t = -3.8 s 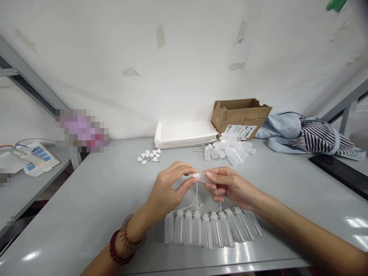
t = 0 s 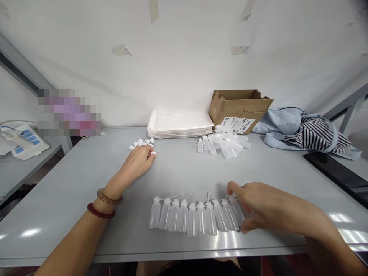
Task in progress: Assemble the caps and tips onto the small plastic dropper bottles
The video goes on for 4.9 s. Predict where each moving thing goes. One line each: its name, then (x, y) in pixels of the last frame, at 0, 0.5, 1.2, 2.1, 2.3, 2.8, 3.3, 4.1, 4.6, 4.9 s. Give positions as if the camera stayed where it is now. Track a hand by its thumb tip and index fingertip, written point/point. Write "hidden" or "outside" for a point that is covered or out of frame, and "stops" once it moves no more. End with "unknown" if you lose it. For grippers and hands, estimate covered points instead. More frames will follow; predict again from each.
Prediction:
translucent dropper bottle: (237, 212) (240, 203) (207, 179) (194, 184) (195, 182) (199, 177) (199, 179) (196, 181) (202, 177) (203, 180)
white needle tip cap: (153, 153) (153, 154) (182, 161) (191, 166) (190, 165) (192, 166) (190, 170) (188, 174) (191, 173) (191, 175)
left hand: (155, 154)/(154, 156) (155, 154)/(153, 156) (186, 163)/(183, 163) (195, 166)/(195, 171) (194, 164)/(195, 171) (193, 166)/(195, 166) (191, 176)/(198, 164) (190, 166)/(185, 181) (193, 172)/(193, 177) (192, 169)/(187, 190)
right hand: (244, 224)/(238, 205) (251, 217)/(239, 199) (210, 187)/(206, 167) (206, 193)/(195, 176) (209, 191)/(196, 184) (208, 190)/(201, 193) (212, 176)/(214, 178) (206, 186)/(210, 187) (206, 183)/(215, 183) (207, 185)/(210, 180)

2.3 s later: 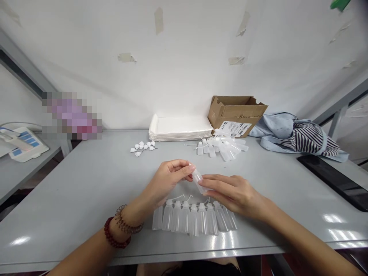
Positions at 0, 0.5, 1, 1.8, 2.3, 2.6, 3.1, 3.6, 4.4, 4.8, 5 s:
translucent dropper bottle: (199, 181) (202, 176) (204, 177) (199, 180) (204, 177) (205, 179) (208, 175) (207, 176) (203, 180) (210, 169) (244, 134)
white needle tip cap: (192, 166) (194, 167) (193, 171) (190, 175) (193, 174) (193, 176) (197, 176) (201, 177) (194, 180) (202, 168) (240, 129)
left hand: (196, 165)/(196, 172) (195, 168)/(197, 167) (194, 177)/(200, 165) (193, 167)/(187, 182) (195, 173)/(195, 178) (194, 170)/(189, 191) (199, 179)/(201, 179) (198, 183)/(206, 178) (200, 181)/(194, 197) (195, 175)/(198, 172) (176, 157)/(172, 146)
right hand: (211, 191)/(198, 184) (210, 190)/(203, 193) (213, 177)/(215, 178) (208, 186)/(212, 187) (208, 184)/(216, 183) (208, 185)/(211, 181) (210, 176)/(205, 176) (211, 169)/(222, 183) (209, 177)/(209, 189) (216, 163)/(224, 179) (248, 135)/(243, 146)

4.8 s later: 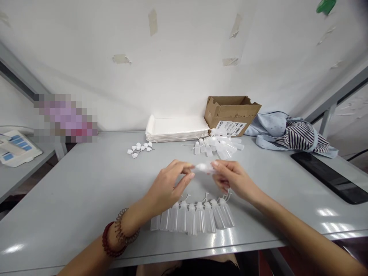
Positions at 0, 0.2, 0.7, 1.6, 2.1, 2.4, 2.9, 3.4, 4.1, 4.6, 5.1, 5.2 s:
translucent dropper bottle: (207, 168) (240, 133) (233, 141) hidden hidden hidden hidden hidden hidden hidden hidden hidden
translucent dropper bottle: (227, 214) (227, 214) (227, 214) (227, 214) (227, 214) (227, 213) (227, 213) (229, 182) (195, 177) (184, 179) (188, 184) (187, 184)
white needle tip cap: (198, 167) (236, 128) hidden hidden hidden hidden hidden hidden hidden hidden hidden hidden
white needle tip cap: hidden hidden hidden hidden (149, 158) (149, 158) (149, 158) (151, 157) (186, 166) (182, 165) (186, 170) (185, 171)
left hand: (192, 174)/(195, 171) (173, 158)/(169, 146) (150, 147)/(147, 139) (150, 153)/(152, 152) (147, 158)/(150, 156) (148, 158)/(151, 156) (149, 159)/(152, 156) (151, 158)/(152, 156) (187, 168)/(187, 163) (182, 165)/(182, 159) (188, 171)/(189, 167) (188, 171)/(188, 168)
right hand: (213, 162)/(220, 178) (243, 134)/(239, 144) (236, 140)/(235, 139) (228, 157)/(230, 161) (232, 232)/(218, 203) (242, 246)/(217, 202) (235, 230)/(223, 208) (234, 202)/(221, 172) (199, 189)/(192, 165) (192, 192)/(188, 173) (195, 197)/(190, 180) (195, 196)/(190, 182)

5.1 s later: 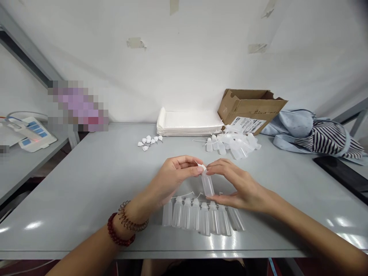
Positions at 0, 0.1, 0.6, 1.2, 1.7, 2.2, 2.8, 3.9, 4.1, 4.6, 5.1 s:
translucent dropper bottle: (208, 183) (207, 184) (204, 180) (206, 177) (213, 178) (208, 169) (210, 171) (212, 180) (213, 177) (252, 128) (252, 139)
white needle tip cap: (202, 167) (201, 168) (197, 170) (198, 170) (203, 170) (200, 166) (201, 169) (204, 176) (205, 175) (245, 127) hidden
left hand: (205, 168)/(205, 165) (204, 169)/(204, 165) (202, 171)/(201, 170) (200, 171)/(202, 170) (200, 171)/(205, 175) (201, 162)/(194, 181) (202, 165)/(200, 174) (209, 176)/(208, 188) (210, 177)/(205, 186) (189, 152)/(191, 156) (171, 143)/(171, 145)
right hand: (211, 197)/(206, 178) (211, 196)/(206, 180) (216, 189)/(205, 192) (220, 187)/(205, 187) (215, 176)/(215, 179) (222, 178)/(210, 180) (216, 173)/(212, 176) (214, 189)/(220, 192) (219, 178)/(224, 182) (256, 133)/(257, 133) (260, 133)/(257, 136)

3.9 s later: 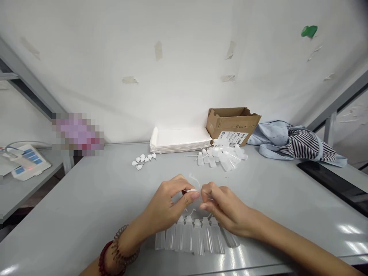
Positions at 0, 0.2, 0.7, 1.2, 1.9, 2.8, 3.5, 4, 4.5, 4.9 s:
translucent dropper bottle: (199, 194) (200, 191) (236, 141) (239, 151) (238, 150) hidden hidden hidden hidden hidden
translucent dropper bottle: (231, 236) (231, 236) (231, 236) (231, 236) (231, 236) (231, 236) (229, 233) (214, 190) (204, 200) (205, 199)
white needle tip cap: (192, 191) (192, 190) (230, 140) hidden hidden hidden hidden hidden hidden hidden
white needle tip cap: hidden hidden hidden hidden hidden (164, 166) (163, 167) (176, 171) (190, 186) (193, 188)
left hand: (196, 191)/(196, 203) (197, 192)/(194, 201) (178, 169)/(181, 172) (162, 161)/(163, 162) (156, 163)/(160, 158) (164, 167)/(166, 164) (165, 167)/(167, 166) (178, 173)/(177, 169) (192, 190)/(195, 185) (193, 189)/(197, 187)
right hand: (201, 203)/(207, 205) (203, 192)/(209, 196) (240, 145)/(240, 145) (244, 145)/(243, 148) (241, 145)/(241, 148) (247, 259)/(217, 211) (236, 256)/(222, 223) (216, 204)/(204, 176) (209, 220)/(193, 186) (214, 214)/(198, 188)

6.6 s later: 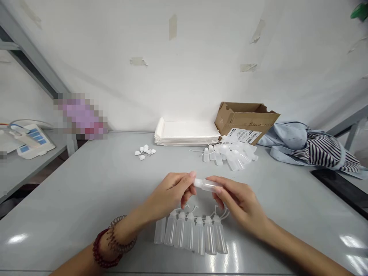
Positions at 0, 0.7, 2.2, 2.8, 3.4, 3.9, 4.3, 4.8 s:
translucent dropper bottle: (209, 186) (211, 187) (251, 139) (233, 145) (232, 146) hidden hidden hidden
white needle tip cap: (196, 182) (198, 185) (244, 135) hidden hidden hidden hidden hidden
left hand: (196, 173)/(193, 196) (199, 179)/(198, 197) (182, 161)/(182, 170) (170, 151)/(173, 160) (147, 144)/(148, 145) (156, 152)/(154, 152) (155, 153)/(152, 153) (142, 156)/(142, 154)
right hand: (216, 189)/(205, 186) (219, 190)/(207, 184) (255, 144)/(252, 140) (233, 142)/(228, 141) (230, 156)/(225, 154) (221, 218)/(213, 197) (223, 271)/(220, 230) (229, 261)/(222, 238)

